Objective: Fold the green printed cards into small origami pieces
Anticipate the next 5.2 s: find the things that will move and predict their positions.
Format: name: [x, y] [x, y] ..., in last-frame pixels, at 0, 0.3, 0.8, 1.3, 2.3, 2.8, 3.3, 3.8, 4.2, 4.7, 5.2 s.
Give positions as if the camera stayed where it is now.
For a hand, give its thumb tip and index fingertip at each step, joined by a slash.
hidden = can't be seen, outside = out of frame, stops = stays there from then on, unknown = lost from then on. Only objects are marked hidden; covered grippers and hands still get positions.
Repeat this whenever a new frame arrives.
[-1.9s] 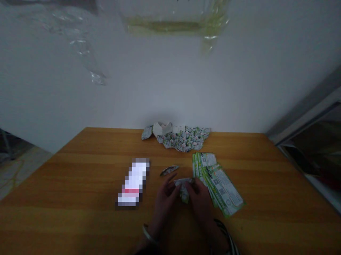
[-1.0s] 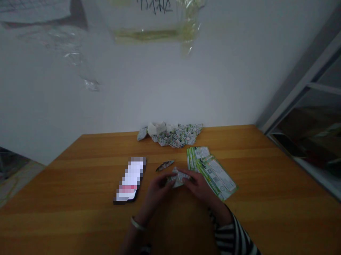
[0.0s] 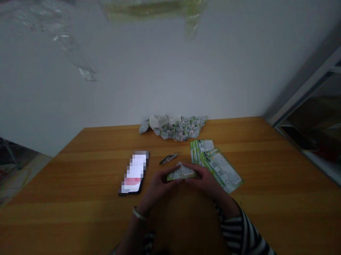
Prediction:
left hand: [182, 181]/[181, 166] [181, 180]/[181, 166] [185, 182]/[182, 166] [183, 178]/[181, 164] [179, 175]/[183, 172] [181, 176]/[180, 171] [177, 169]/[173, 158] [175, 171]/[177, 167] [181, 177]/[181, 169] [171, 171]/[178, 169] [178, 175]/[178, 164]
right hand: [186, 181]/[182, 164] [186, 181]/[182, 164] [189, 178]/[184, 170] [189, 176]/[184, 173] [189, 169]/[185, 167] [188, 170]/[184, 167] [186, 173]/[182, 172] [188, 174]/[181, 174] [185, 177]/[181, 170] stops

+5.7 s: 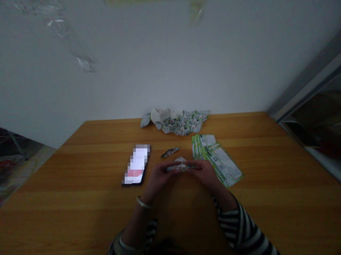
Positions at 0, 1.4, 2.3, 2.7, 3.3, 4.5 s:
green printed card being folded: [181, 165] [181, 168] [173, 152] [182, 155] [184, 159] [180, 168]
left hand: [180, 171]/[181, 163] [172, 168]/[177, 167] [164, 165]/[173, 154] [170, 168]/[180, 159] [183, 168]/[186, 158] [176, 173]/[179, 157]
right hand: [185, 170]/[183, 163] [197, 159]/[192, 162] [200, 159]/[195, 152] [193, 162]/[192, 153] [188, 163]/[184, 154] [187, 171]/[179, 167]

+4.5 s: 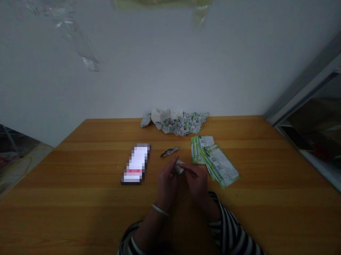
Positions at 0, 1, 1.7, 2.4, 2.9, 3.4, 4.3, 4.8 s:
green printed card being folded: [179, 167] [179, 168] [183, 163] [186, 167] [185, 167] [185, 166] [187, 164] [182, 164]
left hand: [176, 171]/[179, 156] [178, 161]/[181, 164] [180, 169]/[183, 166] [180, 163]/[180, 153] [183, 169]/[186, 159] [183, 166]/[181, 164] [181, 163]/[183, 169] [178, 161]/[174, 152]
right hand: [186, 169]/[178, 165] [181, 167]/[183, 155] [184, 169]/[186, 156] [191, 166]/[185, 165] [187, 164]/[189, 153] [188, 166]/[186, 160] [191, 160]/[192, 165] [180, 168]/[181, 173]

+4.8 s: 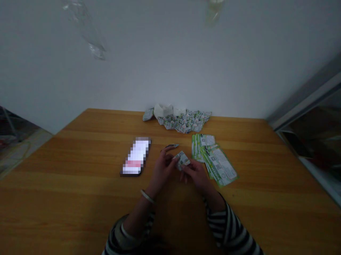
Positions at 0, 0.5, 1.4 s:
green printed card being folded: [182, 161] [179, 169] [183, 167]
left hand: [178, 157]/[175, 148] [179, 158]/[176, 168] [182, 166]/[186, 165]
right hand: [180, 165]/[180, 169] [179, 168]/[181, 172] [187, 164]/[185, 164]

